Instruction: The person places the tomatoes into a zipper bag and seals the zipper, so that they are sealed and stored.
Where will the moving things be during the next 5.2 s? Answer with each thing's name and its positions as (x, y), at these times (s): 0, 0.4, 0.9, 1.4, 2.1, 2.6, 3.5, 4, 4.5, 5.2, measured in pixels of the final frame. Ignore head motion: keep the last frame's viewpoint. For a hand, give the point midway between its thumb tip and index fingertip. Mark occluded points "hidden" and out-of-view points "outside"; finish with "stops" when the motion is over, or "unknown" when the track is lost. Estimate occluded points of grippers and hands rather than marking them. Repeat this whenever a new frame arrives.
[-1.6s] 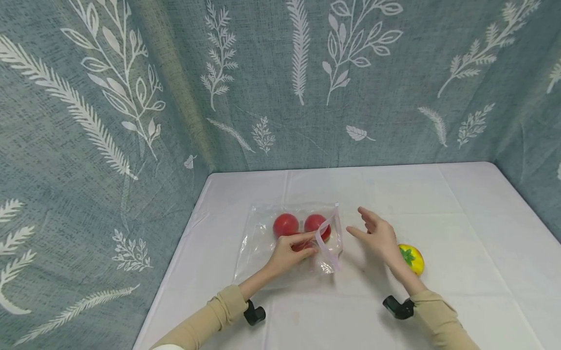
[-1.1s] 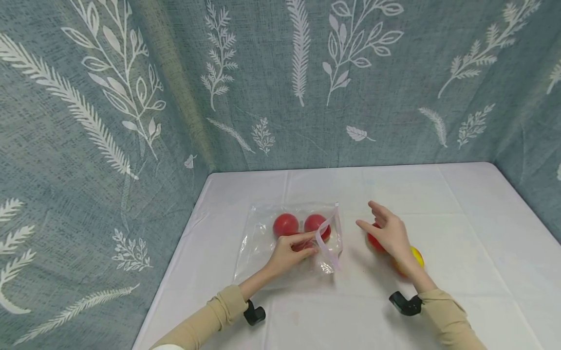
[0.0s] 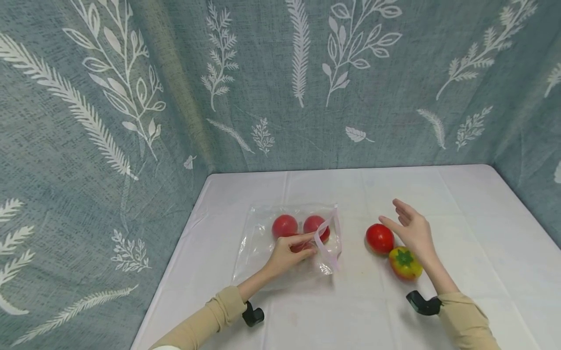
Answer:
red tomato: (380, 238) (380, 238) (380, 238) (380, 238) (378, 238) (378, 239) (380, 231) (384, 226) (391, 223) (396, 217)
right hand: (374, 207) (376, 210) (376, 213) (370, 222) (365, 230) (365, 230) (369, 223) (373, 219) (381, 214) (388, 208)

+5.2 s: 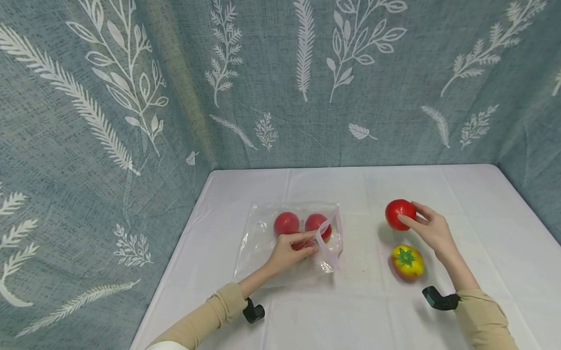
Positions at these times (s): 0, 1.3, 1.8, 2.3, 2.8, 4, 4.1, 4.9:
red tomato: (401, 215) hidden (381, 214) (376, 215) (372, 215) (361, 221) (360, 222) (353, 227)

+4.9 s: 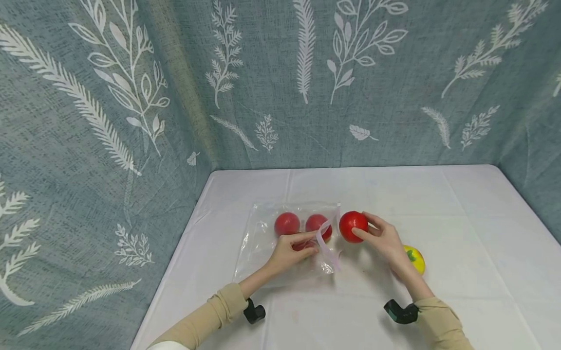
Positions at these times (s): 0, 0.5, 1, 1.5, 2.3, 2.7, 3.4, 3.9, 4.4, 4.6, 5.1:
red tomato: (353, 227) (348, 230) (344, 232) (340, 236) (334, 242) (330, 243) (327, 245) (325, 245) (322, 246) stops
right hand: (346, 218) (340, 222) (335, 225) (332, 228) (323, 234) (320, 235) (316, 237) (314, 236) (311, 236) stops

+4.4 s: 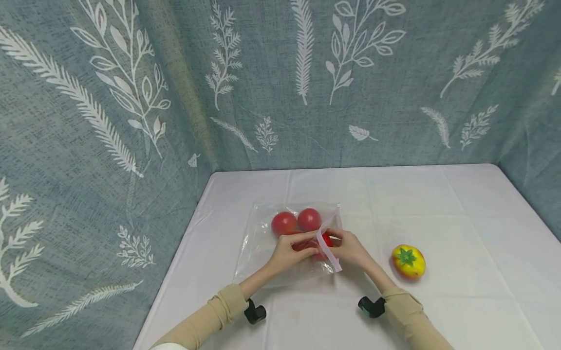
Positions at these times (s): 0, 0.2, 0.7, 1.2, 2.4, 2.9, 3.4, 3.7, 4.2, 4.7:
right hand: (311, 237) (309, 238) (310, 238) (311, 237) (320, 232) (325, 230) (328, 229) (331, 227) (336, 224) (344, 221)

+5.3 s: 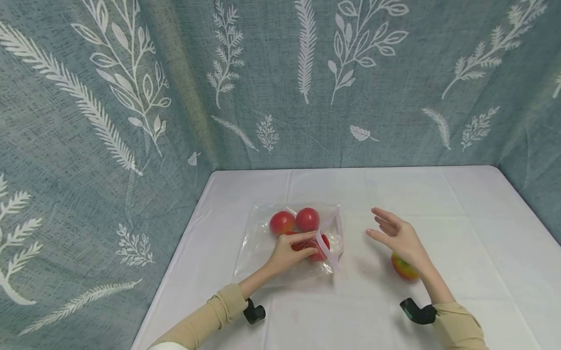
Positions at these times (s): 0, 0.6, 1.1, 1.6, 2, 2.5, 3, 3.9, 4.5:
right hand: (357, 218) (365, 219) (374, 220) (385, 222) (389, 226) (390, 239) (392, 250) stops

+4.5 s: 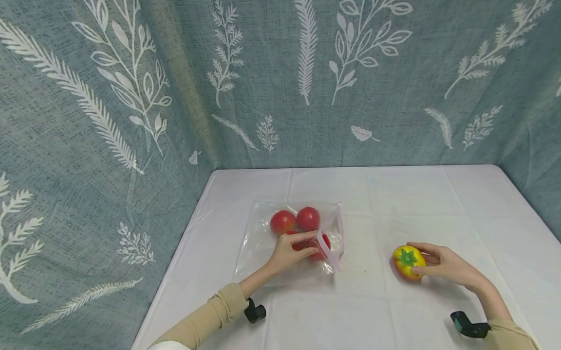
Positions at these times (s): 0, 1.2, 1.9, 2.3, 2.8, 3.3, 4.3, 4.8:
yellow tomato with green stem: (409, 262) (409, 261) (412, 253) (412, 246) (413, 241) (407, 239) (394, 236) (385, 235)
right hand: (393, 252) (394, 251) (397, 243) (399, 236) (400, 232) (395, 231) (383, 228) (374, 228)

